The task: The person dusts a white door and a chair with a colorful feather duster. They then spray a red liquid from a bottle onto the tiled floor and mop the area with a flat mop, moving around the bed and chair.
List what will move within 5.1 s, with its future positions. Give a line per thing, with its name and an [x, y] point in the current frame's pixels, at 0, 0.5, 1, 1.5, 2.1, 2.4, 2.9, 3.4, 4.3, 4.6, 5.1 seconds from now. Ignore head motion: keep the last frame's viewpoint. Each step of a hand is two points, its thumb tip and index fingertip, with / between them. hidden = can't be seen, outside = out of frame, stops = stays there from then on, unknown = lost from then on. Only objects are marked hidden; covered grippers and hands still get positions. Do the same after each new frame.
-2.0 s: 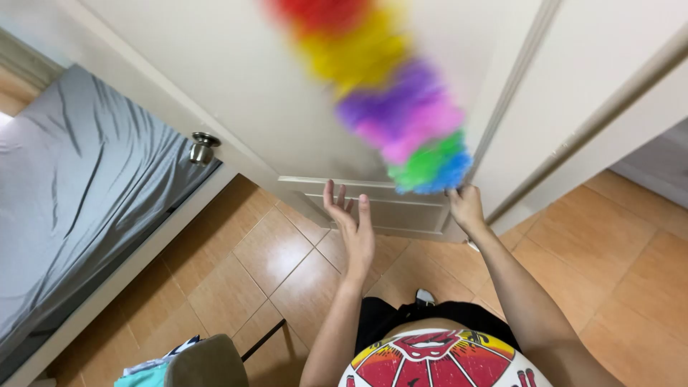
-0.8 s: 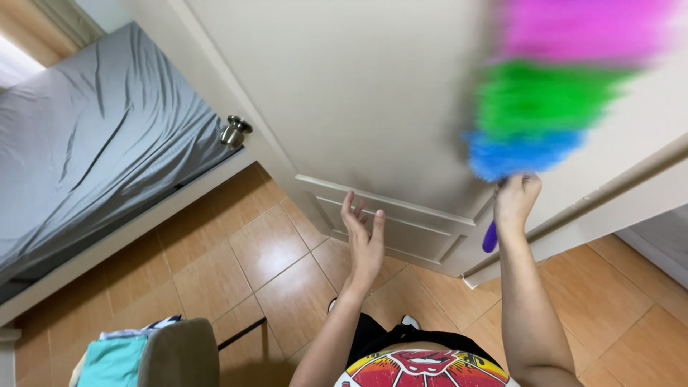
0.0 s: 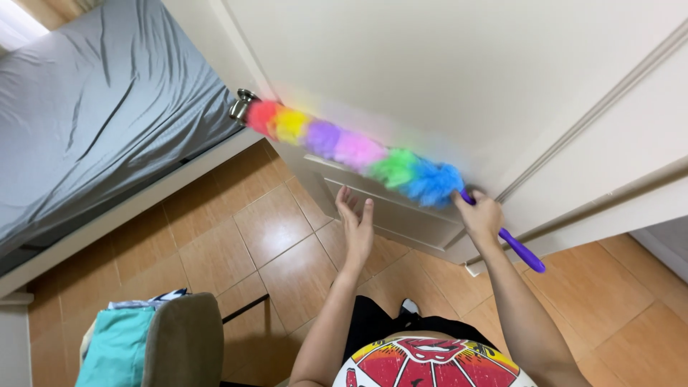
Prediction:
rainbow feather duster with purple handle: [393, 168] [416, 195] [625, 112] [461, 218] [395, 213] [374, 197] [390, 226] [238, 211] [117, 380] [160, 348] [176, 347]
left hand: [369, 200]/[343, 185] [375, 199]/[360, 184] [382, 196]/[364, 178] [374, 194]/[350, 178] [345, 216]/[316, 205] [334, 224]/[307, 215] [339, 239]/[317, 230] [284, 225]/[293, 219] [133, 332]/[150, 341] [122, 346]/[121, 364] [145, 339]/[139, 353]
right hand: [450, 193]/[464, 204] [467, 207]/[484, 213] [569, 178]/[561, 184] [507, 246]/[517, 248] [436, 233]/[450, 234] [418, 215]/[434, 232] [415, 241]/[426, 241] [316, 241]/[315, 248] [159, 270]/[161, 271] [194, 277]/[193, 270] [202, 275]/[194, 278]

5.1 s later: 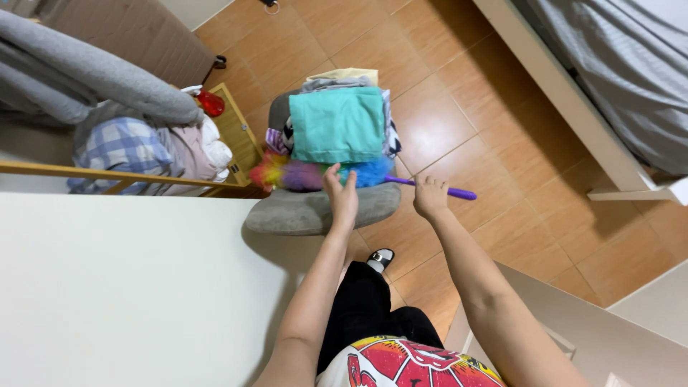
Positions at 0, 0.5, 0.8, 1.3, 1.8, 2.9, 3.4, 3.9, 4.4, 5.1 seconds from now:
rainbow feather duster with purple handle: [342, 175] [401, 182] stops
left hand: [353, 172]/[338, 164] [416, 212]/[410, 198] [526, 329]/[529, 319] outside [532, 348]/[537, 341] outside outside outside outside outside
right hand: [421, 192]/[417, 178] [436, 245]/[437, 232] [528, 362]/[534, 347] outside [541, 383]/[534, 366] outside outside outside outside outside

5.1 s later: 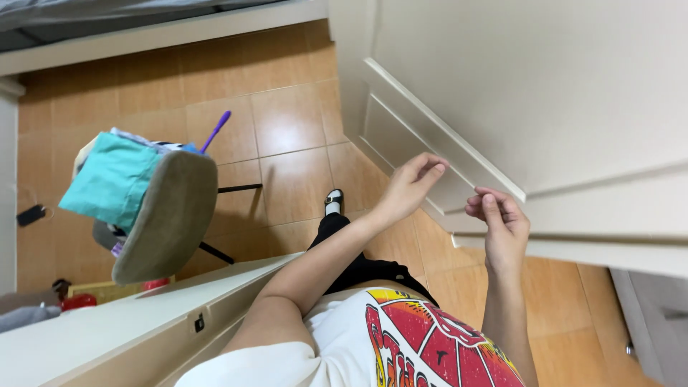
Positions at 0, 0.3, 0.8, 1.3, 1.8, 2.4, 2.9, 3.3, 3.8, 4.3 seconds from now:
left hand: [440, 167]/[444, 163] [372, 98]/[378, 97] [220, 12]/[227, 9] outside outside outside outside outside [88, 296]/[101, 292] [80, 299]/[86, 305]
right hand: [490, 195]/[481, 190] [412, 109]/[405, 107] outside outside outside outside outside outside outside outside

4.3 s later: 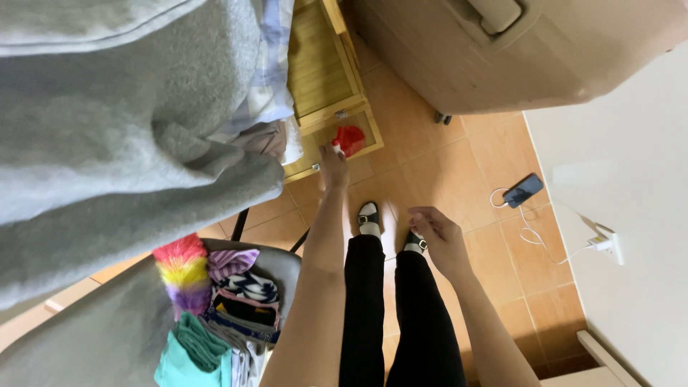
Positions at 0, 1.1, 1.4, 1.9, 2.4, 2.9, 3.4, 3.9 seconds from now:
red spray bottle with white nozzle: [347, 141] outside outside outside outside outside outside outside
left hand: [340, 151]/[332, 143] outside outside outside outside outside outside outside
right hand: [418, 216]/[412, 212] outside outside outside outside outside outside outside

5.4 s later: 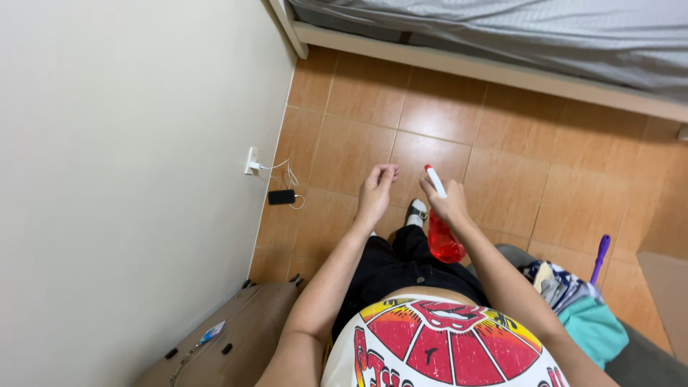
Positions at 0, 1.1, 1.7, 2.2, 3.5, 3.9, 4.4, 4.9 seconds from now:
red spray bottle with white nozzle: [443, 219] [422, 208] [429, 213] [433, 214] [444, 207] [453, 211] [466, 225] [472, 240]
left hand: [390, 168]/[396, 169] [349, 184]/[356, 182] [346, 185]/[353, 183] [351, 186]/[359, 185] [362, 179]/[369, 178] [371, 174]/[377, 174] [389, 173]/[394, 173] [400, 172]/[406, 173]
right hand: [423, 179]/[429, 186] [389, 178]/[396, 182] [399, 179]/[405, 183] [404, 179]/[409, 182] [428, 167]/[432, 169] [433, 168]/[439, 172] [453, 177]/[456, 183] [460, 189]/[465, 200]

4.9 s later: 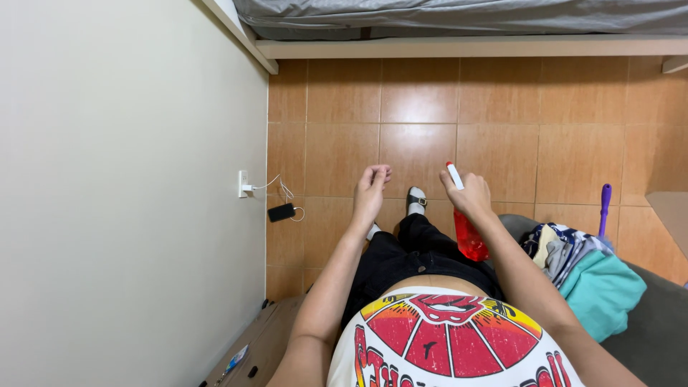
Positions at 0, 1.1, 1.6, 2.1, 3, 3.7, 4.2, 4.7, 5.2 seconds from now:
red spray bottle with white nozzle: [467, 220] [588, 132] outside outside outside outside outside outside outside
left hand: [381, 169]/[388, 169] [557, 107]/[547, 86] outside outside outside outside outside outside outside
right hand: [444, 173]/[452, 183] [599, 103]/[613, 95] outside outside outside outside outside outside outside

